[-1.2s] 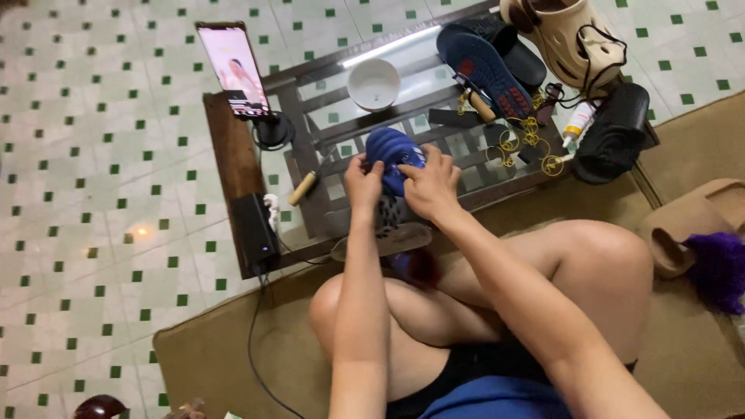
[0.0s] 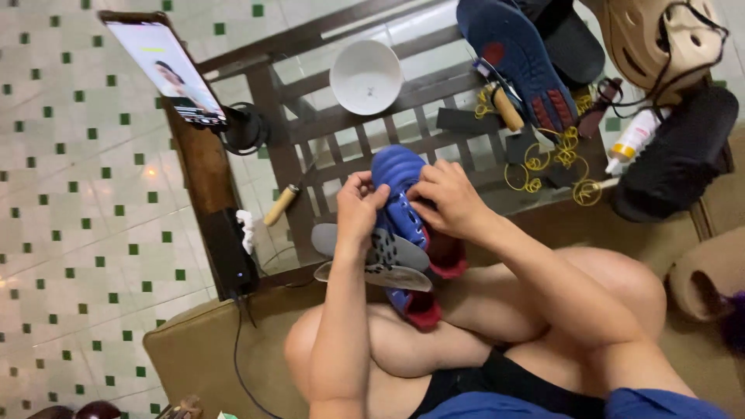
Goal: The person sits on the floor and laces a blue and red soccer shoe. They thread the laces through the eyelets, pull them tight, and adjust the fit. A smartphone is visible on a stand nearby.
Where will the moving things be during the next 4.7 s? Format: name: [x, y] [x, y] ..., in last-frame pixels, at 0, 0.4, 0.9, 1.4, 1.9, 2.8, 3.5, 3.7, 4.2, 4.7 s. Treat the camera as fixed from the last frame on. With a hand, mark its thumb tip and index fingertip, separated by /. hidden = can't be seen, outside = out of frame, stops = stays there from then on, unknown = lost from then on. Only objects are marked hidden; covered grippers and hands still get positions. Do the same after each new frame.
left hand: [388, 186]/[381, 175] [392, 184]/[387, 173] [402, 189]/[387, 168] [400, 195]/[393, 169] [392, 201]/[386, 188] [390, 210]/[384, 211] [386, 210]/[388, 202] [384, 203]/[386, 203] [387, 202]/[363, 178] [388, 203]/[374, 181]

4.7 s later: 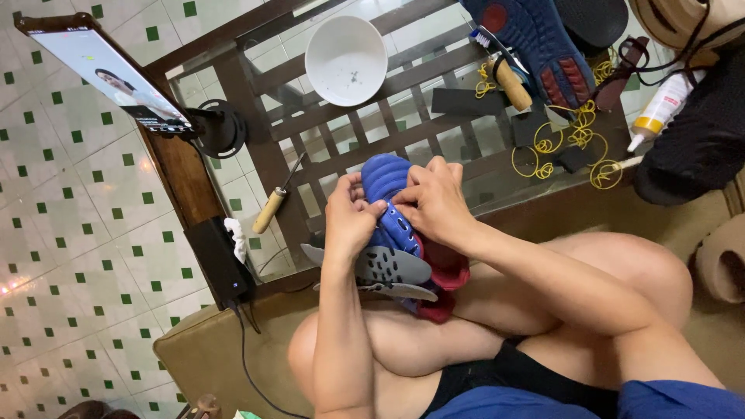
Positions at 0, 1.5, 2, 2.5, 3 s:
blue and red soccer shoe: [406, 219] [404, 204] [409, 207] [404, 208] [403, 209]
left hand: [384, 202]/[366, 178] [366, 180]/[345, 155] [394, 184]/[395, 184] [379, 186]/[382, 180] [382, 203]/[383, 204]
right hand: [395, 209]/[398, 206] [426, 175]/[432, 182] [408, 180]/[411, 172] [393, 197]/[409, 195] [398, 185]/[408, 195]

